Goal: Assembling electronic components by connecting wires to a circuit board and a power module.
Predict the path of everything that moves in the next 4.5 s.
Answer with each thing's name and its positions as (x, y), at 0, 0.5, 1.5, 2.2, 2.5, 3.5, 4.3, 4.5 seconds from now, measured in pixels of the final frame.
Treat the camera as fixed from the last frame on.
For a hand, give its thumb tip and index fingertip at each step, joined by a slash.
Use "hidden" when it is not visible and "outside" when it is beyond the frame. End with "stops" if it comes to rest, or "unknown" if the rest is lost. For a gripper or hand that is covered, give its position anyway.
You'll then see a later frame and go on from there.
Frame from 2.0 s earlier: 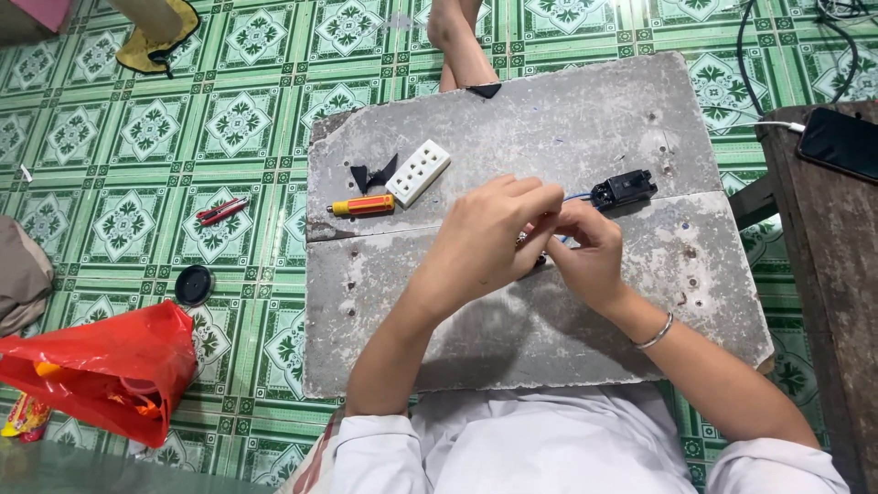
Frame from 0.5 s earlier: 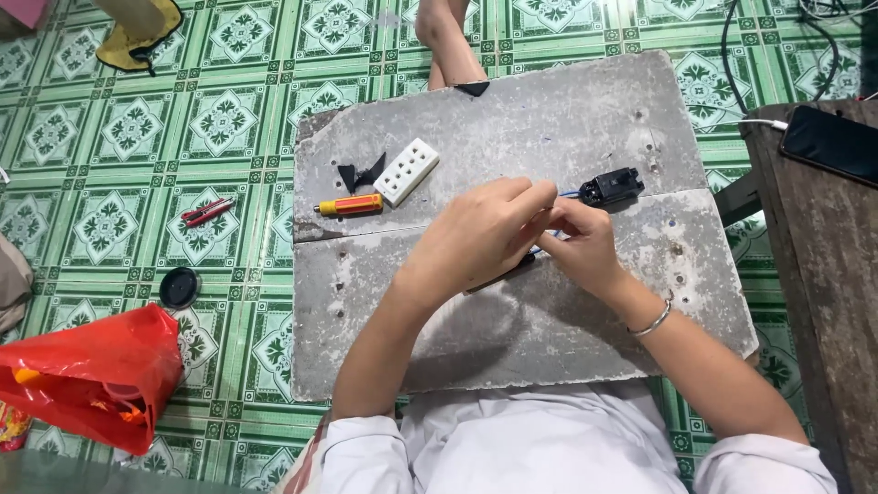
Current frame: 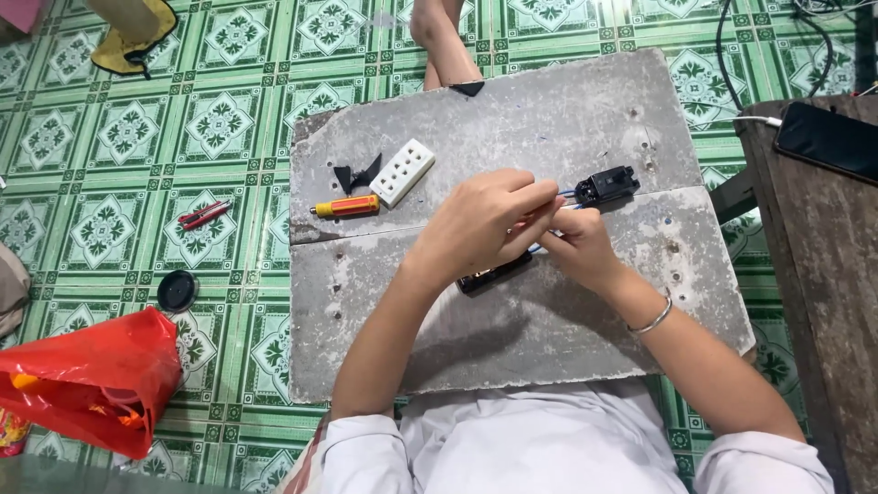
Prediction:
left hand: (554, 210)/(554, 204) (540, 209)/(541, 208) (526, 204)/(537, 197) stops
right hand: (526, 226)/(524, 224) (509, 229)/(509, 214) (513, 229)/(507, 223) (511, 231)/(506, 227) (515, 233)/(505, 228) (511, 235)/(513, 232) (502, 228)/(517, 222) (503, 227)/(512, 222)

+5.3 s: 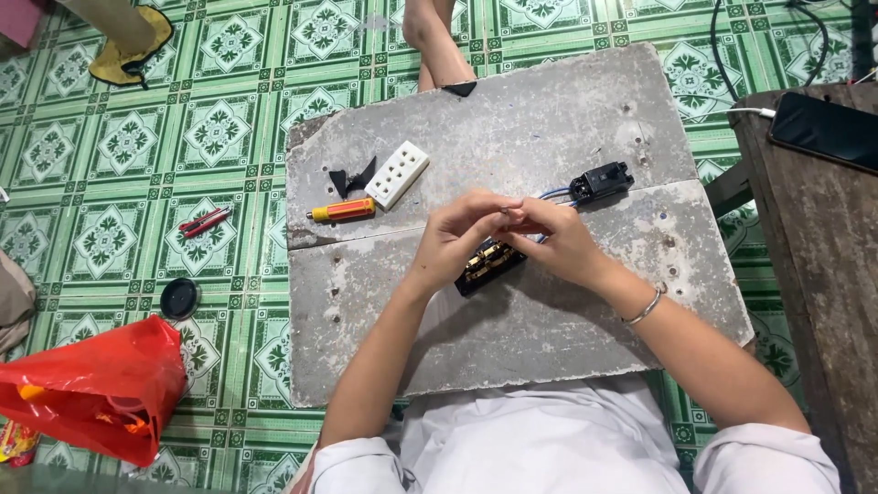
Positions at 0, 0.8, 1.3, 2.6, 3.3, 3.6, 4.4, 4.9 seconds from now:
left hand: (500, 216)/(514, 199) (506, 214)/(512, 204) (511, 219)/(509, 207) (517, 194)/(527, 189) (515, 205)/(526, 199) (511, 205)/(520, 200) (497, 198)/(503, 186) (498, 223)/(481, 172)

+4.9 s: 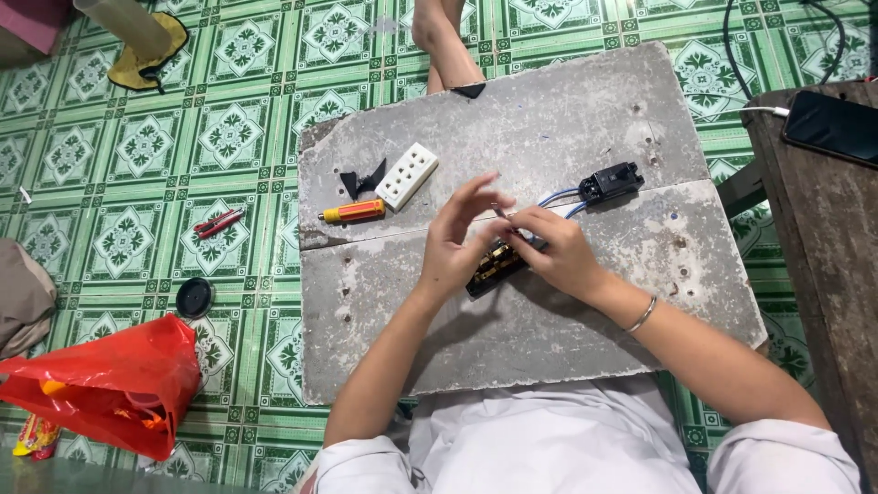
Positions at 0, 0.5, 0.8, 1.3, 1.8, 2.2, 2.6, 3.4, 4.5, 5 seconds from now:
black socket base with brass contacts: (497, 265) (510, 254) (498, 240) (500, 242) (499, 243) (497, 243) (495, 243) (494, 265) stops
thin metal screwdriver shaft: (502, 217) (543, 201) (578, 195) (538, 218) (535, 217) (518, 213) (509, 224) (515, 221) hidden hidden
left hand: (508, 222)/(491, 171) (516, 282)/(516, 229) (505, 265)/(506, 213) (507, 268)/(508, 214) (507, 267)/(508, 215) (506, 268)/(508, 214) (505, 269)/(508, 213) (516, 210)/(521, 208) (518, 193)/(535, 200) (509, 199)/(523, 202)
right hand: (505, 234)/(502, 226) (524, 218)/(521, 210) (555, 205)/(548, 187) (528, 227)/(520, 211) (523, 228)/(515, 212) (510, 229)/(508, 218) (507, 237)/(507, 228) (511, 238)/(507, 235) (512, 231)/(512, 233) (520, 235)/(520, 239)

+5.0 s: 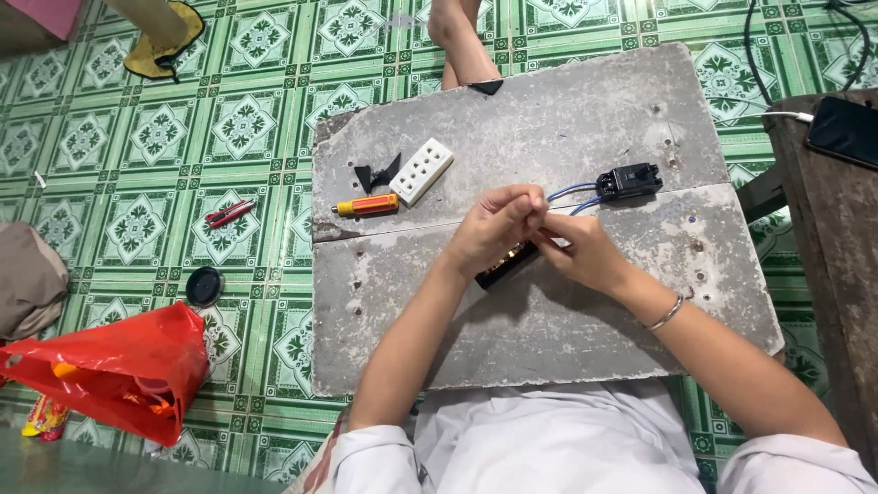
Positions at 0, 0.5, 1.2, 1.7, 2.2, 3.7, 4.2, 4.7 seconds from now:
thin metal screwdriver shaft: hidden hidden hidden hidden hidden (552, 196) (562, 181) (552, 210)
right hand: (535, 237)/(535, 240) (540, 237)/(542, 242) (527, 233)/(529, 235) (525, 230)/(521, 229) (521, 235)/(532, 226) (572, 229)/(567, 221) (560, 217)/(561, 205) (537, 222)/(531, 211)

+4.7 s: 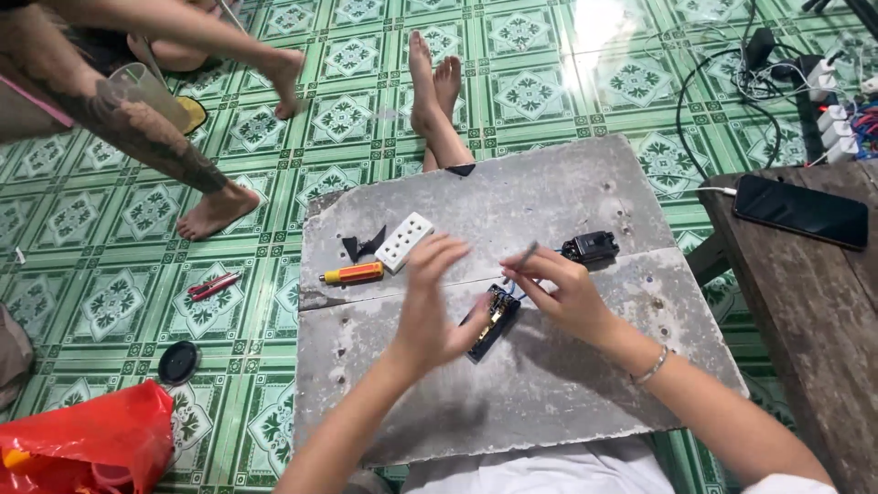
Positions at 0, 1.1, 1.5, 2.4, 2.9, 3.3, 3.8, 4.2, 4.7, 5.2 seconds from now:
thin metal screwdriver shaft: (520, 263) (494, 292) (490, 295) (469, 304) (475, 298) (471, 291) (473, 310) (487, 297) (491, 293) (495, 290)
left hand: (482, 313)/(461, 254) (495, 372)/(497, 284) (494, 370)/(497, 280) (493, 368)/(498, 282) (476, 310)/(488, 294) (481, 307)/(477, 296) (490, 320)/(479, 308) (474, 317)/(474, 288) (490, 318)/(479, 303) (489, 312)/(488, 293)
right hand: (508, 275)/(502, 265) (480, 301)/(475, 295) (479, 306)/(472, 298) (472, 314)/(465, 308) (480, 314)/(470, 311) (484, 306)/(484, 276) (471, 317)/(476, 309) (482, 306)/(475, 299) (472, 314)/(476, 308) (479, 313)/(482, 310)

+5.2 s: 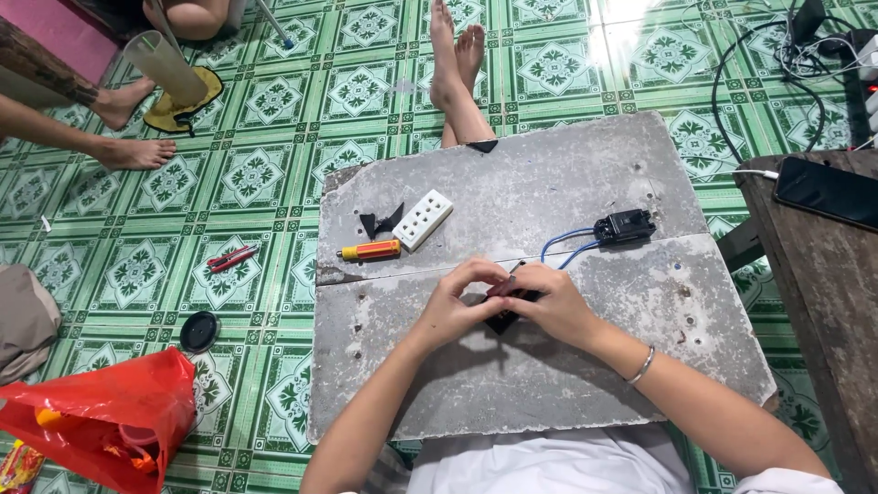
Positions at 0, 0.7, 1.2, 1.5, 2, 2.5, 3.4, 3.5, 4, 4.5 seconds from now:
thin metal screwdriver shaft: (513, 276) (493, 284) (497, 284) (523, 260) (522, 268) (525, 265) (525, 268) (527, 266) hidden hidden
left hand: (506, 297)/(507, 278) (503, 290)/(498, 280) (502, 292)/(494, 293) (487, 277)/(494, 258) (526, 342)/(520, 267) (519, 336)/(522, 270) (519, 283)/(513, 228) (523, 262)/(534, 244) (533, 260)/(549, 263) (527, 264)/(535, 267)
right hand: (496, 299)/(499, 295) (496, 299)/(487, 293) (500, 299)/(501, 298) (502, 283)/(500, 268) (520, 281)/(518, 272) (518, 283)/(518, 271) (525, 286)/(515, 278) (525, 287)/(518, 279) (528, 292)/(535, 290) (529, 305)/(536, 280)

